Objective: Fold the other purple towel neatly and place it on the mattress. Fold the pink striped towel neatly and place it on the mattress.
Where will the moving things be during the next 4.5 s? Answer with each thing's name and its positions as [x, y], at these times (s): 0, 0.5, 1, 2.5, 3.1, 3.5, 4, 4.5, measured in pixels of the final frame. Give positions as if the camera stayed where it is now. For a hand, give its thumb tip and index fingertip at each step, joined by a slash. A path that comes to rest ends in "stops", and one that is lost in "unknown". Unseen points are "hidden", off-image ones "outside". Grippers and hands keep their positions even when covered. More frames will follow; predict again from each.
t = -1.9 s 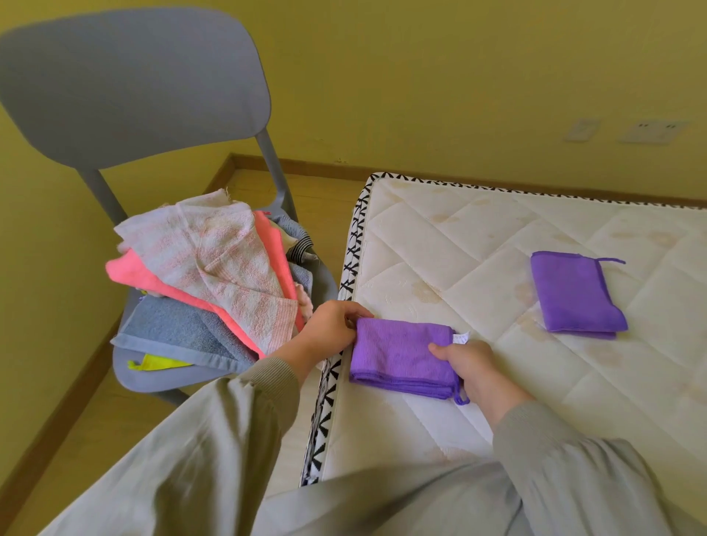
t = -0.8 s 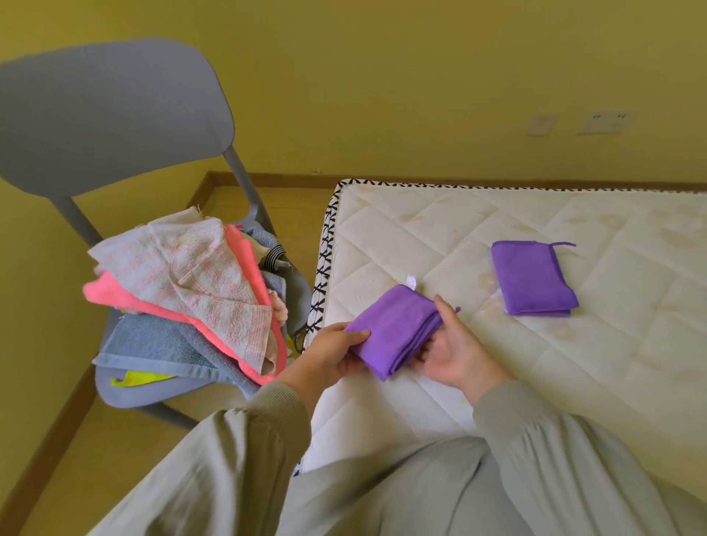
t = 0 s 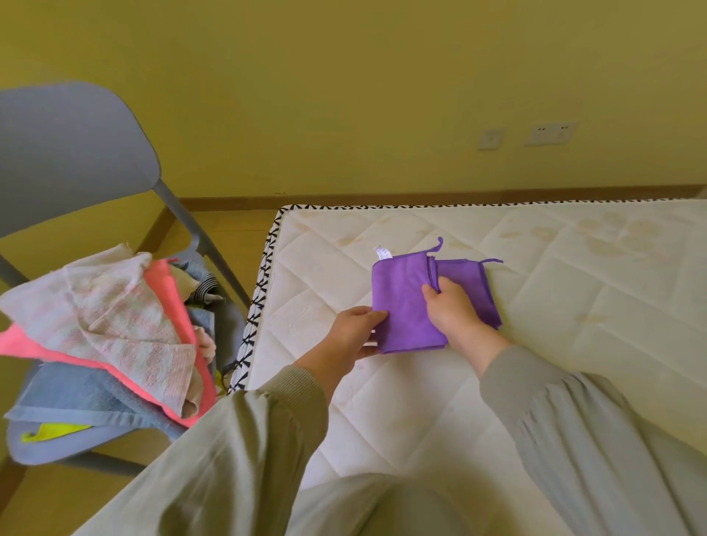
purple towel with white tag: [405, 302] [455, 293] [451, 300] stops
pink striped towel: [110, 318] [110, 318] [110, 318] [110, 318] [100, 311] [87, 296] [25, 258] outside
left hand: [386, 314]/[387, 316] [444, 304]/[437, 303] [441, 307]/[436, 310] [75, 379]/[93, 329] [81, 345]/[62, 310] [57, 330]/[43, 292] outside outside
right hand: [427, 283]/[423, 289] [478, 276]/[477, 282] [451, 292]/[450, 270] [170, 319]/[177, 279] [91, 345]/[106, 289] [99, 298]/[97, 295] [12, 212]/outside outside

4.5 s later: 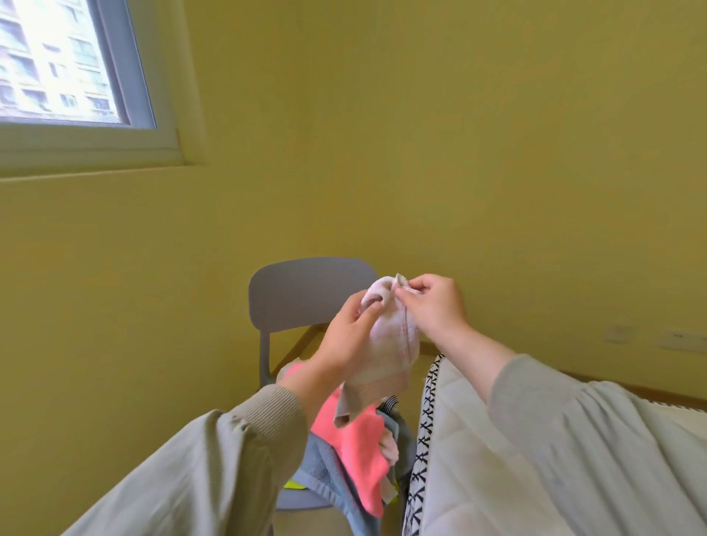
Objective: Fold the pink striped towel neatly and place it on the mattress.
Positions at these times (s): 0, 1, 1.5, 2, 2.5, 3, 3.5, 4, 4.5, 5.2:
pink striped towel: [383, 348] [457, 407] [401, 465] [450, 457] [430, 439] [415, 440] [460, 445] [481, 458] [463, 484] [466, 506]
left hand: [378, 303]/[381, 297] [441, 282]/[441, 294] [423, 294]/[423, 324] [460, 336]/[429, 325] [356, 350]/[367, 361] [319, 349]/[301, 372] [322, 305]/[323, 320] [374, 317]/[374, 322] [397, 376]/[407, 370] [424, 415]/[431, 417]
right hand: [393, 284]/[400, 293] [529, 285]/[506, 285] [434, 291]/[429, 303] [436, 253]/[473, 285] [487, 234]/[523, 270] [535, 274]/[556, 311] [619, 273]/[638, 309] [590, 324]/[603, 348] [534, 379]/[526, 385] [544, 427]/[537, 422]

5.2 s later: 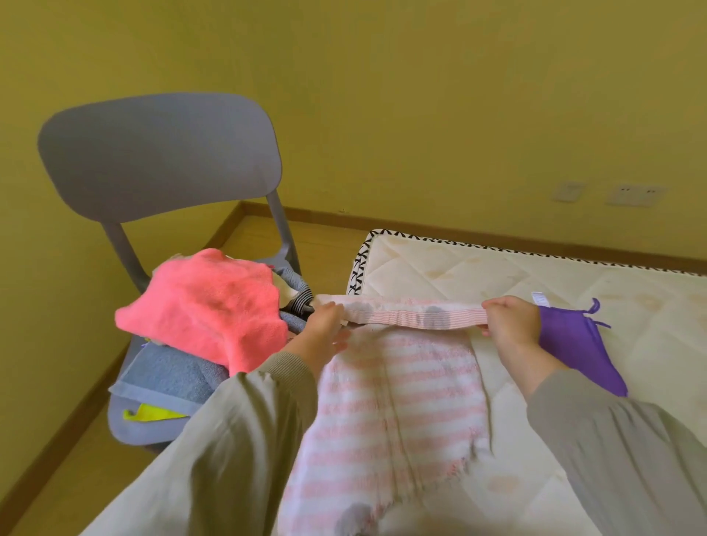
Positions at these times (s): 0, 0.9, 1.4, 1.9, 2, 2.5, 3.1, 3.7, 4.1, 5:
pink striped towel: [389, 400] [419, 339] [422, 376] [419, 385] [419, 388] [420, 388] [417, 388] [420, 396] [412, 391] [418, 392]
left hand: [342, 311]/[350, 312] [351, 232]/[355, 225] [333, 346]/[343, 338] [319, 426]/[339, 424] [321, 432]/[341, 436] [375, 417]/[369, 402] [302, 410]/[310, 410] [326, 423]/[335, 381] [395, 430]/[396, 388] [395, 432]/[396, 387]
right hand: [485, 310]/[477, 306] [523, 257]/[506, 233] [536, 375]/[529, 361] [537, 428]/[531, 419] [536, 430]/[533, 418] [526, 421]/[527, 424] [534, 413]/[528, 417] [518, 423]/[517, 427] [496, 398]/[495, 411] [516, 409]/[516, 410]

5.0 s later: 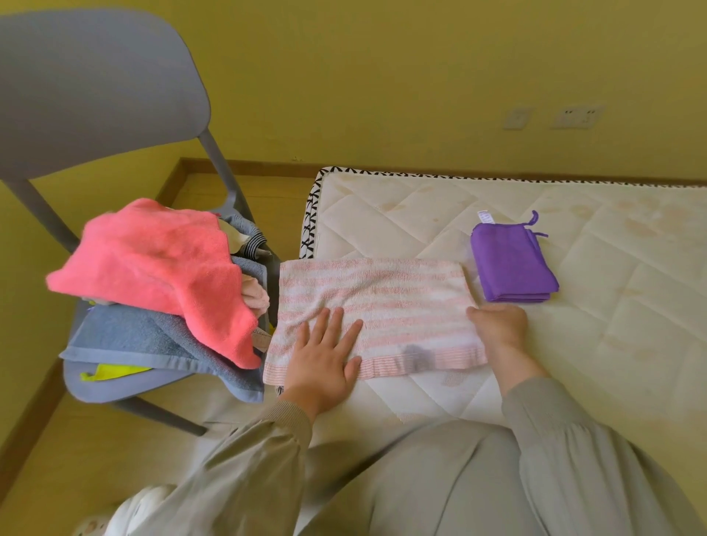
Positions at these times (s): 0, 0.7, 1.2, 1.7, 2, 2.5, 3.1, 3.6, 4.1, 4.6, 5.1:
pink striped towel: [378, 316] [371, 319] [371, 319] [366, 320] [369, 317] [375, 319] [373, 319] [365, 316] [305, 339] [316, 332] [276, 396]
left hand: [358, 352]/[356, 314] [329, 298]/[327, 274] [321, 288]/[314, 267] [287, 261]/[287, 263] [269, 256]/[275, 258] [359, 309]/[355, 277] [387, 340]/[391, 306] [361, 320]/[371, 300] [349, 276]/[313, 240] [250, 193]/[235, 198] [136, 98]/[161, 143]
right hand: [466, 318]/[466, 319] [400, 285]/[413, 254] [396, 289]/[409, 266] [365, 302]/[372, 271] [366, 302]/[370, 271] [409, 298]/[416, 273] [440, 293]/[466, 269] [414, 262]/[385, 254] [350, 203]/[321, 186] [277, 107]/[301, 116] [258, 83]/[329, 94]

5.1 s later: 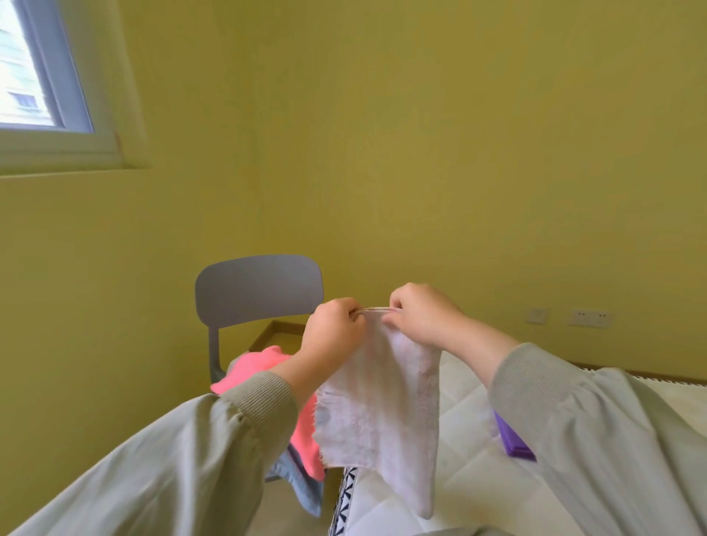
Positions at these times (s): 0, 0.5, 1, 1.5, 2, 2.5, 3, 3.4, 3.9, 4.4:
pink striped towel: [381, 400] [352, 405] [350, 415] [361, 417] [370, 404] [380, 414] [381, 404] [392, 405] [377, 406] [402, 433]
left hand: [350, 317]/[354, 328] [353, 304]/[367, 306] [341, 316]/[360, 320] [314, 329]/[330, 331] [306, 334]/[321, 336] [319, 341]/[322, 344] [319, 345]/[324, 346] [322, 339]/[326, 341] [326, 323]/[335, 332] [356, 333]/[361, 337]
right hand: [381, 315]/[401, 321] [406, 330]/[403, 323] [432, 368]/[420, 352] [413, 334]/[416, 335] [418, 323]/[412, 322] [419, 320]/[414, 321] [427, 318]/[420, 319] [425, 301]/[421, 304] [443, 323]/[439, 328] [451, 334]/[453, 339]

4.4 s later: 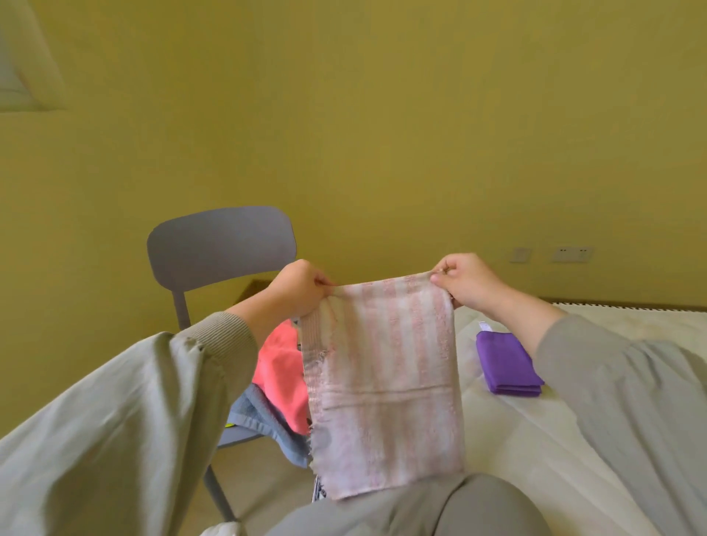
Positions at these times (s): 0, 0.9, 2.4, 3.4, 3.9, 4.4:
pink striped towel: [381, 387] [384, 398] [383, 417] [387, 420] stops
left hand: [326, 285]/[332, 289] [343, 329]/[346, 333] [350, 456]/[341, 437] [380, 407]/[377, 380] [371, 411]/[358, 383] [372, 411]/[359, 384]
right hand: [432, 278]/[435, 283] [417, 332]/[414, 339] [445, 427]/[442, 427] [388, 405]/[391, 380] [408, 407]/[422, 381] [422, 396]/[420, 397]

